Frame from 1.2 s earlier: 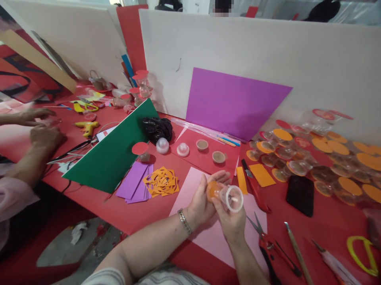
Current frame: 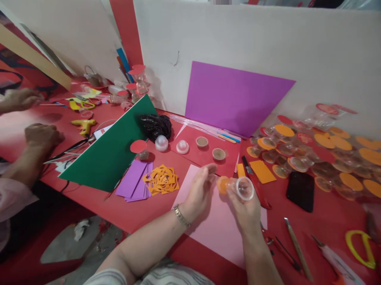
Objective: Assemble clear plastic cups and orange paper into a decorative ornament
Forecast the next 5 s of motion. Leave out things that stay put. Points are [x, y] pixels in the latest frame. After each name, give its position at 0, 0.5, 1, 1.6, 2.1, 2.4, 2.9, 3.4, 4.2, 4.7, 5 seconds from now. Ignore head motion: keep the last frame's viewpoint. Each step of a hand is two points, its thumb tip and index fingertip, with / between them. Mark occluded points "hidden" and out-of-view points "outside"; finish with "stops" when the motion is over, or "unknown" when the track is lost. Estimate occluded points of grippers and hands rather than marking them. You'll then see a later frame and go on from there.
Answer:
clear plastic cup hourglass with orange paper base: [236, 187] [220, 191] [224, 189] [221, 189] [221, 191] [220, 190] [217, 189] stops
left hand: [207, 167]/[213, 169] [204, 167]/[206, 164] [199, 192]/[212, 172] [198, 189]/[212, 172] [198, 192]/[212, 173] [197, 188]/[211, 173] [199, 190]/[212, 173] [200, 189]/[210, 173] [200, 186]/[210, 177] [200, 189]/[209, 180] [200, 187]/[210, 181]
right hand: [224, 189]/[230, 183] [213, 192]/[218, 187] [215, 191]/[220, 187] [214, 190]/[219, 187] [218, 196]/[220, 182] [215, 193]/[215, 185] [210, 193]/[214, 186] [212, 194]/[213, 184] [213, 195]/[213, 187] stops

